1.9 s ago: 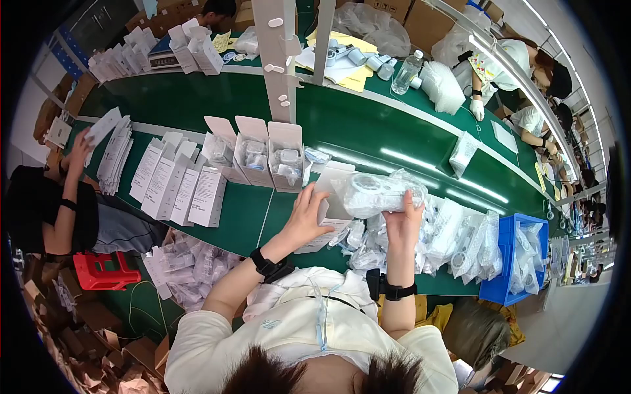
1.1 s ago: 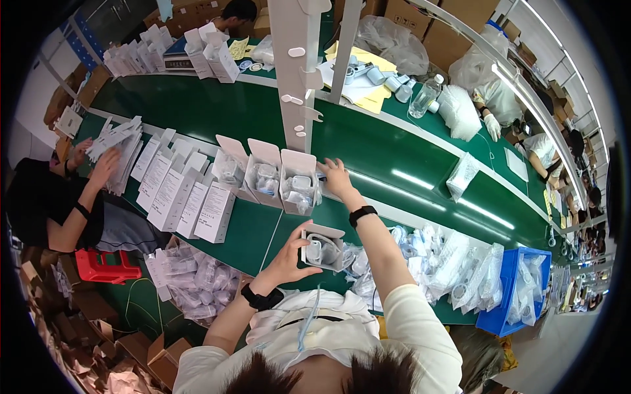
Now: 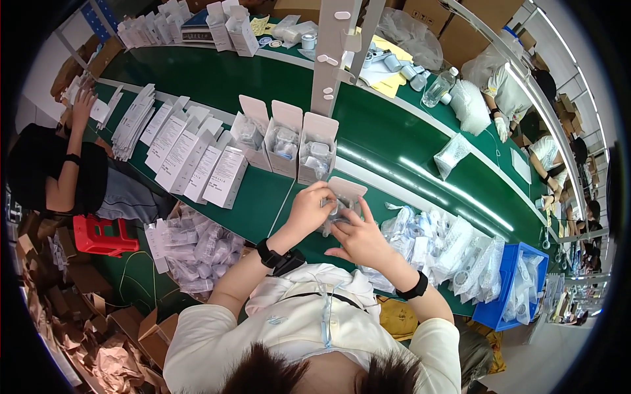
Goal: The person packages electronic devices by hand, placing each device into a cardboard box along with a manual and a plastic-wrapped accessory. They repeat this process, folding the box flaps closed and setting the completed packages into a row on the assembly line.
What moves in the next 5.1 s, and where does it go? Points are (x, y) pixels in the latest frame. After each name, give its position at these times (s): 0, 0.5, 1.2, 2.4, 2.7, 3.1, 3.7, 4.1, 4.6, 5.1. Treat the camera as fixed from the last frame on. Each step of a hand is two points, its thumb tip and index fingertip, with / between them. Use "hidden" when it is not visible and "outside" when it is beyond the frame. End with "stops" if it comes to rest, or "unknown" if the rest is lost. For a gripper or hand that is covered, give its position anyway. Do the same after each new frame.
white cardboard box: (341, 207) (334, 210) (348, 162) stops
white cardboard box: (225, 176) (228, 175) (228, 213) (363, 216) (360, 204) (346, 224) (309, 203) (292, 205) (275, 190) (227, 165)
bubble-wrapped device: (335, 212) (331, 213) (343, 162) stops
bubble-wrapped device: (452, 156) (452, 156) (452, 156) (456, 233) (444, 230) (433, 221) (318, 213) (294, 213) hidden hidden
small plastic-wrapped accessory: hidden hidden hidden hidden hidden hidden (347, 223) (354, 214) (277, 191) hidden
left hand: (334, 206)/(330, 200) (233, 201)/(221, 177) (231, 216)/(217, 204) (352, 239)/(354, 212) (354, 234)/(351, 204) (349, 235)/(335, 207) (306, 225)/(290, 199) (288, 208)/(281, 206) (262, 187)/(256, 187) (173, 155)/(158, 144)
right hand: (335, 248)/(333, 230) (331, 237)/(350, 196) (388, 162)/(398, 140) (439, 229)/(439, 211) (409, 213)/(438, 209) (391, 204)/(436, 207) (348, 227)/(352, 217) (357, 217)/(364, 205) (292, 225)/(290, 211) (370, 224)/(371, 217)

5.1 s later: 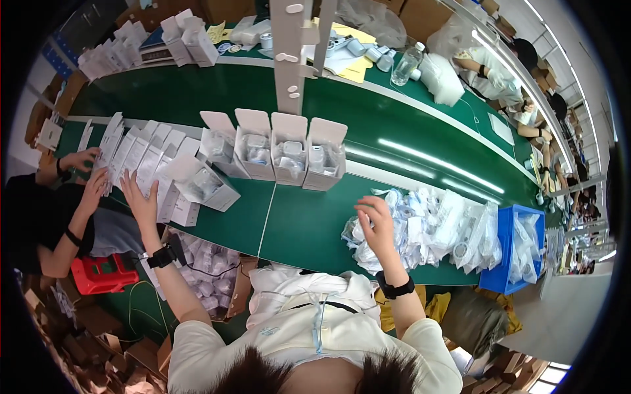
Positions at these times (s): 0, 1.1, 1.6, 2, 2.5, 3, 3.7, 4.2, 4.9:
white cardboard box: (148, 175) (321, 220) (332, 225) (336, 221) (302, 206) (304, 205) (310, 203) (279, 186) (255, 182)
white cardboard box: hidden hidden hidden hidden hidden hidden hidden (142, 188) (135, 209)
bubble-wrapped device: hidden (466, 228) (402, 215) (379, 202) (306, 214) (305, 211) hidden hidden hidden
small plastic-wrapped accessory: hidden hidden hidden hidden (421, 194) (423, 191) (312, 208) (278, 189) hidden
left hand: (151, 181)/(135, 173) (310, 254)/(306, 210) (339, 243)/(339, 195) (341, 237)/(323, 201) (308, 229)/(286, 204) (303, 219)/(297, 211) (302, 201)/(295, 196) (266, 188)/(261, 180) (138, 226)/(121, 216)
right hand: (360, 215)/(359, 208) (474, 222)/(489, 217) (424, 212)/(420, 202) (377, 207)/(412, 199) (419, 188)/(424, 184) (430, 189)/(428, 182) (318, 217)/(319, 201) (287, 221)/(301, 188) (376, 216)/(372, 204)

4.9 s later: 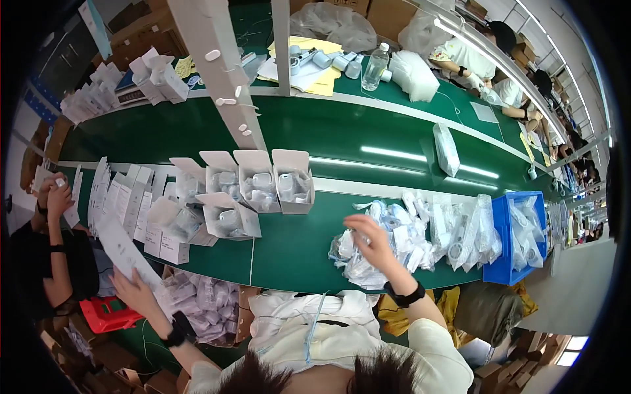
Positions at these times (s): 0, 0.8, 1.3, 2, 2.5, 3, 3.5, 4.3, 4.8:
white cardboard box: (128, 254) (322, 249) (324, 254) (333, 228) (321, 225) (287, 225) (275, 229) (275, 220) (272, 228)
white cardboard box: hidden hidden hidden hidden hidden hidden hidden (137, 244) (122, 221)
bubble-wrapped device: (446, 150) (418, 154) (402, 171) (390, 219) (365, 226) (288, 240) (273, 251) hidden hidden
small plastic-wrapped accessory: hidden hidden hidden hidden hidden hidden (385, 206) (274, 225) (270, 230)
left hand: (133, 270)/(116, 263) (309, 281)/(304, 257) (325, 261)/(328, 234) (331, 252)/(326, 214) (332, 250)/(311, 222) (292, 248)/(267, 226) (277, 243)/(269, 234) (198, 228)/(190, 220) (142, 253)/(110, 244)
right hand: (356, 234)/(350, 223) (415, 174)/(427, 158) (397, 166)/(407, 148) (409, 213)/(418, 198) (373, 223)/(403, 215) (380, 227)/(385, 215) (393, 212)/(396, 205) (294, 243)/(283, 229) (338, 237)/(337, 217)

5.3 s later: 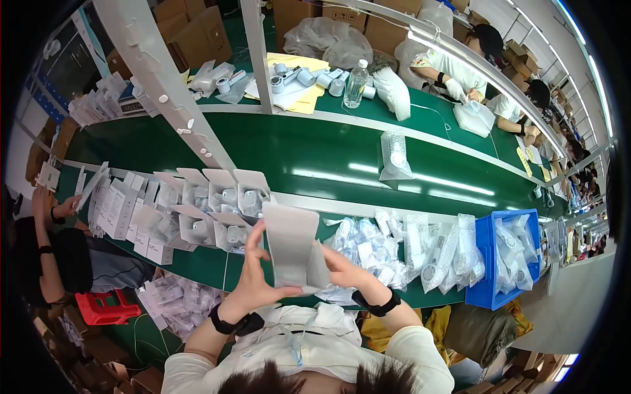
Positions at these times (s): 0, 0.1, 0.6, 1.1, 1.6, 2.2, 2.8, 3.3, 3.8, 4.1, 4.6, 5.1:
white cardboard box: (295, 251) (309, 240) (319, 233) (320, 229) (309, 243) (303, 265) (286, 269) (278, 272) (281, 272) (281, 273) (272, 277) (301, 248)
white cardboard box: hidden hidden hidden hidden hidden hidden hidden hidden hidden hidden (156, 269) (160, 250)
bubble-wrapped device: (394, 157) (394, 157) (373, 172) (394, 184) (340, 241) (322, 261) (287, 271) (285, 275) (286, 272) (286, 269) hidden hidden
small plastic-wrapped accessory: hidden hidden hidden hidden hidden hidden (380, 229) (383, 221) (375, 233) (271, 307) (268, 293) (305, 257)
left hand: (298, 288)/(265, 235) (307, 278)/(279, 222) (314, 270)/(315, 233) (321, 257)/(303, 224) (315, 269)/(295, 248) (313, 283)/(290, 265) (286, 284)/(279, 273) (277, 289)/(279, 283) (275, 275)/(269, 273) (271, 271)/(268, 268) (257, 270)/(254, 266) (175, 258)/(157, 239)
right hand: (312, 276)/(300, 236) (332, 244)/(320, 216) (370, 174)/(373, 154) (402, 173)/(401, 161) (347, 255)/(370, 236) (333, 279)/(334, 257) (303, 281)/(302, 258) (390, 215)/(391, 205) (394, 228)/(394, 227) (303, 289)/(299, 288) (289, 302)/(283, 277) (298, 275)/(306, 247)

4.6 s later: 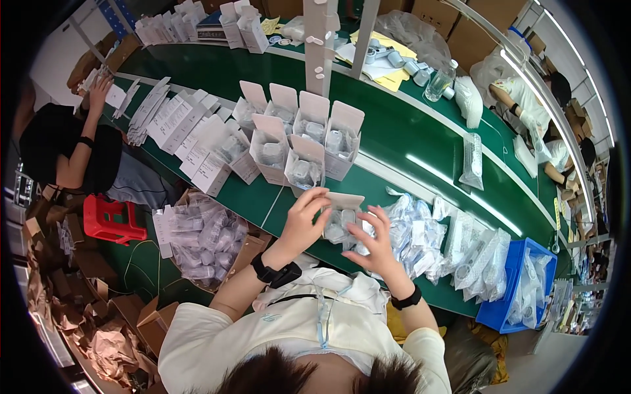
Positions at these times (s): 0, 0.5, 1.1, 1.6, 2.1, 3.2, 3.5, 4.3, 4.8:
white cardboard box: (341, 219) (369, 204) (359, 180) stops
white cardboard box: (210, 173) (207, 168) (185, 192) (213, 116) (462, 192) (449, 229) (441, 218) (446, 194) (330, 229)
bubble-wrapped device: (472, 161) (472, 161) (472, 161) (445, 143) (468, 156) (477, 239) (498, 215) (496, 160) (393, 226)
bubble-wrapped device: hidden (510, 169) (510, 169) (510, 169) (510, 169) (510, 169) (510, 169) (464, 186) (457, 246)
small plastic-wrapped accessory: (338, 230) (374, 212) hidden hidden hidden hidden hidden hidden hidden
left hand: (324, 209)/(323, 203) (217, 182)/(207, 156) (182, 213)/(165, 188) (225, 195)/(160, 154) (386, 236)/(397, 169) (413, 256)/(426, 224) (420, 250)/(436, 223) (398, 243)/(396, 198) (311, 262)/(280, 214)
right hand: (339, 254)/(345, 226) (351, 233)/(366, 209) (407, 191)/(421, 171) (433, 166)/(448, 150) (440, 197)/(454, 181) (470, 249)/(489, 254) (445, 239)/(474, 231) (458, 208)/(463, 193) (431, 216)/(435, 209)

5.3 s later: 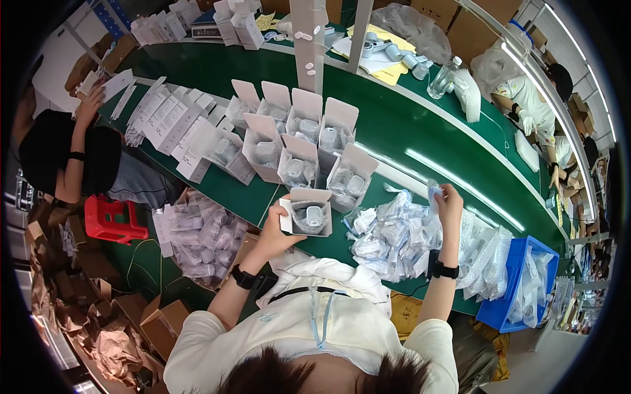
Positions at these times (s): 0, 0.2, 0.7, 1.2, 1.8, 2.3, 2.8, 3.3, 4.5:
white cardboard box: (336, 131) (336, 131) (336, 131) (336, 131) (336, 131) (336, 131) (336, 131) (399, 136) (415, 106)
white cardboard box: (350, 179) (350, 179) (350, 179) (350, 179) (350, 179) (373, 173) (436, 124) (424, 90) (424, 90)
white cardboard box: (308, 214) (304, 215) (298, 211) (383, 240) (460, 109) (435, 81) stops
bubble-wrapped device: (313, 216) (311, 217) (308, 210) (372, 241) hidden hidden hidden hidden hidden
small plastic-wrapped accessory: (434, 197) (403, 204) (307, 221) (365, 261) hidden hidden hidden hidden hidden
left hand: (305, 240)/(285, 213) (306, 237)/(295, 211) (295, 216)/(293, 213) (345, 232)/(342, 226) (413, 150)/(427, 130) (369, 164)/(377, 160) (367, 112)/(378, 99) (397, 117)/(400, 112) (222, 174)/(203, 162)
right hand: (434, 197)/(437, 186) (411, 209)/(419, 192) (311, 245)/(303, 230) (351, 273)/(369, 225) (415, 146)/(446, 128) (401, 139)/(431, 126) (420, 134)/(446, 125) (402, 157)/(431, 126) (328, 189)/(339, 158)

